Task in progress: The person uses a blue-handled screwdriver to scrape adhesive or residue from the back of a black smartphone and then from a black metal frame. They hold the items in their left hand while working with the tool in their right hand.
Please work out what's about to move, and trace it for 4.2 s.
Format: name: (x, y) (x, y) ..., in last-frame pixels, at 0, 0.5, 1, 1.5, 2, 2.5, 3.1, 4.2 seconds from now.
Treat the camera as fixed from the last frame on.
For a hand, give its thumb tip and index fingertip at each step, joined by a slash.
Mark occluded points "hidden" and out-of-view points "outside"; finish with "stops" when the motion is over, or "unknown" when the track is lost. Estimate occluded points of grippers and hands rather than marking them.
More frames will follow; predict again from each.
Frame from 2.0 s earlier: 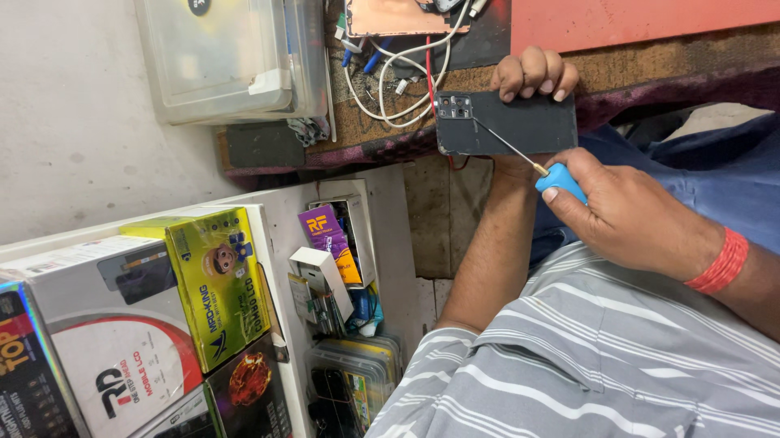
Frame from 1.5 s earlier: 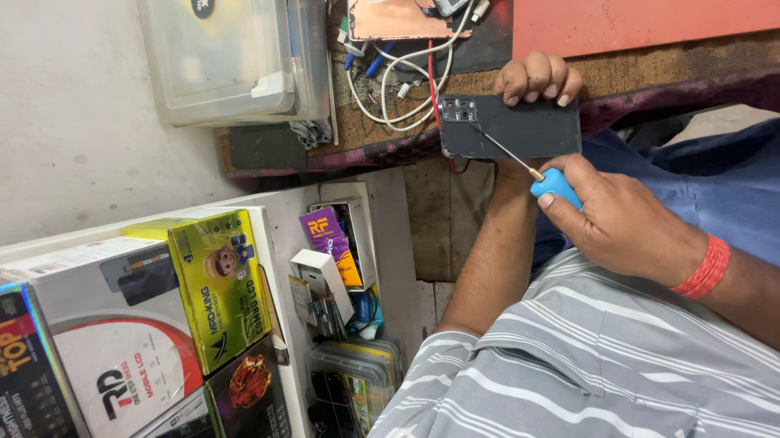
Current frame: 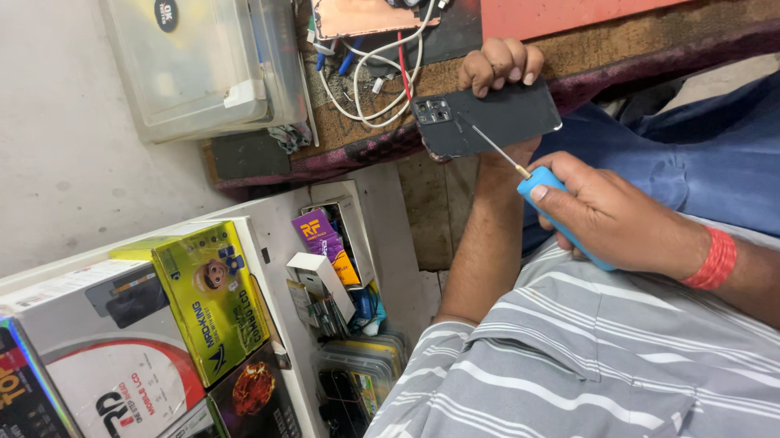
blue-handled screwdriver tool: (541, 186) (577, 185) (591, 159) (626, 141) (662, 120) (675, 107) (685, 121) outside
black smartphone back: (486, 119) (473, 116) (456, 107) (452, 87) (505, 41) (510, 39) (520, 37) (512, 24)
left hand: (478, 78)/(485, 100) (459, 78)/(475, 98) (454, 63)/(471, 91) (402, 115)/(474, 79) (460, 50)/outside (463, 42)/outside (481, 46)/outside (518, 54)/(542, 10)
right hand: (529, 191)/(530, 197) (563, 201)/(571, 170) (573, 170)/(585, 146) (613, 155)/(616, 126) (646, 131)/(654, 92) (657, 117)/(665, 86) (673, 130)/(673, 103) (718, 19)/outside

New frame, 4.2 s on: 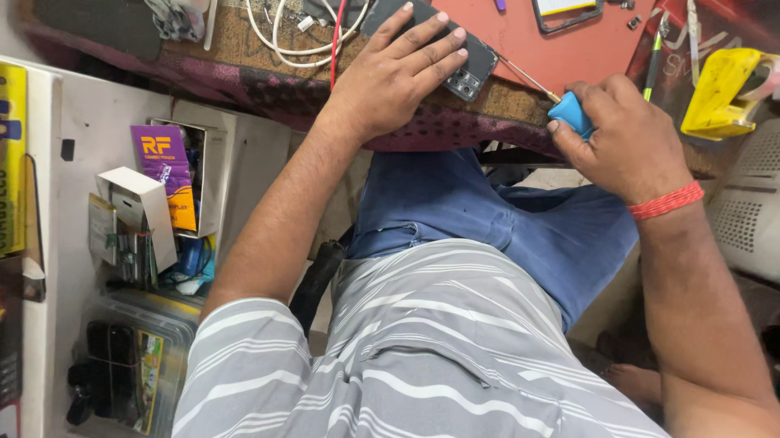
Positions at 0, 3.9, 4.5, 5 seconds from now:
blue-handled screwdriver tool: (569, 113) (565, 214) (561, 213) (563, 139)
black metal phone frame: (568, 17) outside outside (524, 65)
left hand: (432, 75)/(461, 49) outside (557, 53)/(550, 35) (511, 149)/(505, 113)
right hand: (555, 126)/(575, 92) (567, 199)/(570, 175) (565, 203)/(565, 181) (534, 132)/(561, 117)

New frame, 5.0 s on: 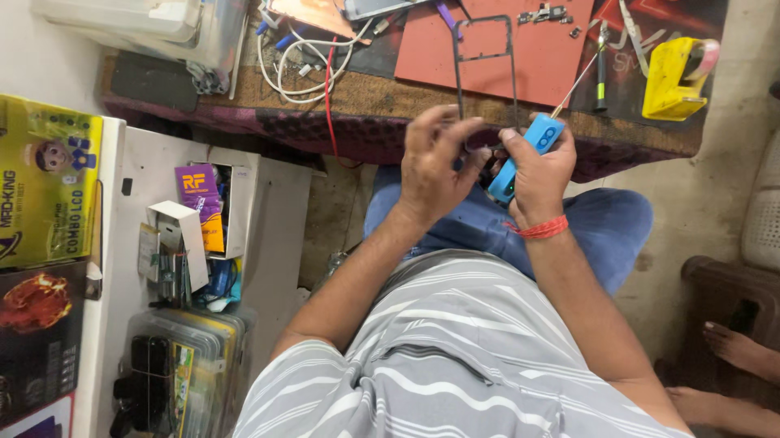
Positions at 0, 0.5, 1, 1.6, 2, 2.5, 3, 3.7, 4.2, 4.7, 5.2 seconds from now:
blue-handled screwdriver tool: (536, 140) (531, 156) (481, 157) (486, 142) (501, 137) (474, 186) (478, 196) (479, 196) (474, 197) (470, 194) (479, 193)
black metal phone frame: (485, 79) (427, 93) (435, 99) (443, 96) (464, 76) (416, 85) (402, 81) (402, 92) (408, 97) (409, 100) (434, 118)
left hand: (480, 148)/(467, 116) (411, 96)/(425, 89) (407, 94)/(431, 84) (414, 93)/(437, 82) (431, 81)/(458, 53) (371, 77)/(434, 51) (360, 84)/(425, 58) (360, 88)/(425, 61) (362, 88)/(423, 69) (366, 85)/(424, 72) (411, 81)/(451, 80)
right hand: (507, 136)/(532, 121) (562, 138)/(521, 119) (464, 162)/(506, 103) (472, 146)/(489, 116) (473, 135)/(495, 106) (466, 190)/(474, 159) (470, 202)/(478, 175) (472, 202)/(479, 179) (466, 205)/(474, 181) (465, 199)/(473, 175) (472, 203)/(477, 177)

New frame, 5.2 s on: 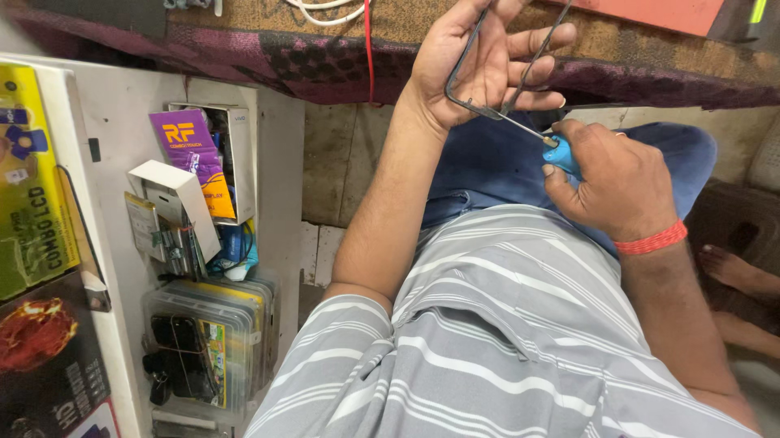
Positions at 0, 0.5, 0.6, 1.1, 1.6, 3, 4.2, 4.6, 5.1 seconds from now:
blue-handled screwdriver tool: (559, 153) (569, 156) (558, 159) (546, 156) (536, 153) (534, 157) (570, 148) (563, 154) (567, 158)
black metal phone frame: (509, 46) (483, 30) (484, 36) (479, 32) (475, 35) (473, 33) (470, 18) (470, 22) (477, 27)
left hand: outside outside outside outside/(472, 5) (436, 4)/(466, 8) (439, 19)/outside (438, 32)/outside (441, 27)/outside (447, 24)/outside
right hand: (548, 165)/(560, 131) (554, 162)/(570, 128) (547, 166)/(560, 136) (532, 165)/(542, 132) (522, 165)/(531, 131) (521, 168)/(530, 137) (557, 154)/(570, 125) (549, 160)/(561, 132) (550, 165)/(562, 134)

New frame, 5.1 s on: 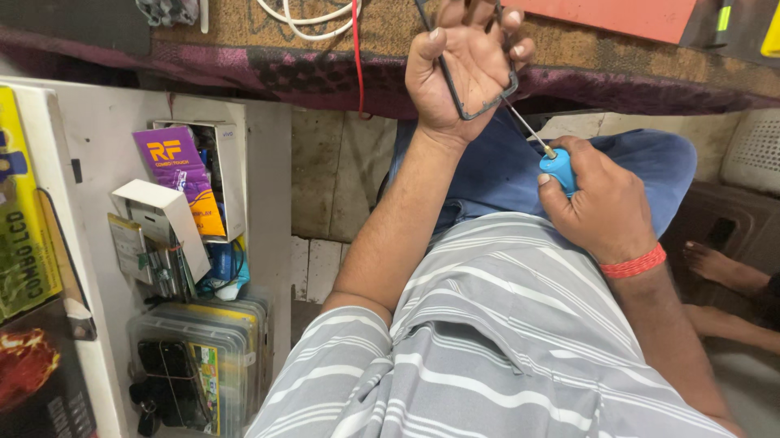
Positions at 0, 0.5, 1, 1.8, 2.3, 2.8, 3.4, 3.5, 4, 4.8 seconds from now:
blue-handled screwdriver tool: (557, 168) (549, 178) (539, 176) (525, 174) (534, 187) (649, 51) (660, 71) (648, 98) (630, 110) (620, 106)
black metal phone frame: (464, 43) (466, 41) (472, 43) (474, 47) (478, 42) (560, 28) outside outside outside outside
left hand: (435, 40)/outside (448, 45)/(465, 3) (462, 42)/(476, 3) (387, 48)/(454, 39) (398, 48)/(456, 41) (492, 56)/outside (514, 63)/outside (510, 66)/outside (511, 55)/outside (510, 53)/outside
right hand: (541, 175)/(551, 144) (535, 184)/(543, 155) (526, 183)/(532, 152) (513, 183)/(522, 152) (514, 195)/(525, 164) (614, 38)/(641, 21) (643, 69)/(669, 49) (635, 100)/(657, 76) (619, 111)/(642, 93) (607, 115)/(633, 106)

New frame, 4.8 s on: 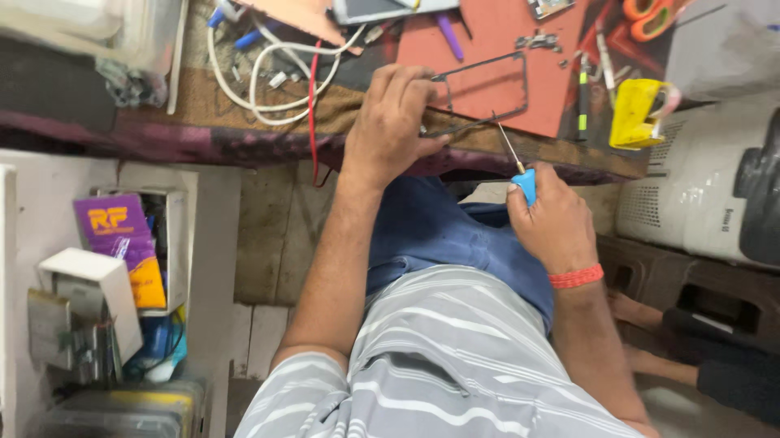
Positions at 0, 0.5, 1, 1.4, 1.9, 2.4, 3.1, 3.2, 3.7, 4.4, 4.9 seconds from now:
blue-handled screwdriver tool: (524, 184) (518, 184) (515, 189) (516, 188) (502, 193) (504, 192) (521, 186) (516, 189) (530, 186) (542, 186) (545, 187)
right hand: (516, 190)/(533, 184) (509, 192)/(532, 168) (505, 190)/(521, 175) (505, 191)/(519, 176) (492, 196)/(507, 180) (496, 193)/(510, 178) (507, 189)/(524, 175) (506, 192)/(522, 177) (516, 189)/(533, 174) (531, 185)/(552, 172) (534, 186)/(553, 173)

